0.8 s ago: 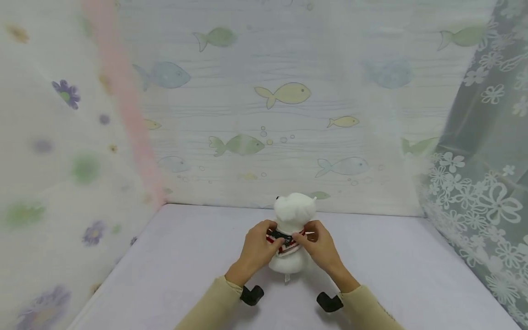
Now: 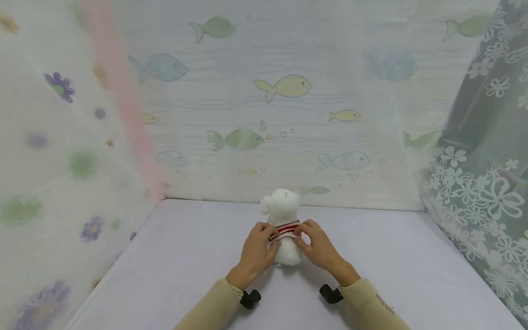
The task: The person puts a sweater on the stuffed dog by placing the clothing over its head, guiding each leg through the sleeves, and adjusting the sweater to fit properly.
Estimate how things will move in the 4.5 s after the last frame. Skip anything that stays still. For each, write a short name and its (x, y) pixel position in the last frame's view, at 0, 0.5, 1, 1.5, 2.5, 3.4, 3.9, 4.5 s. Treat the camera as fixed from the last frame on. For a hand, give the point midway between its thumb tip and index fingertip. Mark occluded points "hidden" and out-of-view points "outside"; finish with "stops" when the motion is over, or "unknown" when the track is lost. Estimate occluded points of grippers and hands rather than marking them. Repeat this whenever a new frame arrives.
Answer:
red, white and navy striped sweater: (285, 231) (288, 237) (288, 238) (287, 235) (287, 234) (280, 240) (285, 244) (296, 244)
left hand: (278, 240) (274, 252) (271, 256) (272, 235) (269, 231) (258, 208) (270, 219) (267, 214)
right hand: (292, 239) (299, 251) (305, 255) (296, 234) (289, 233) (284, 216) (287, 214) (303, 221)

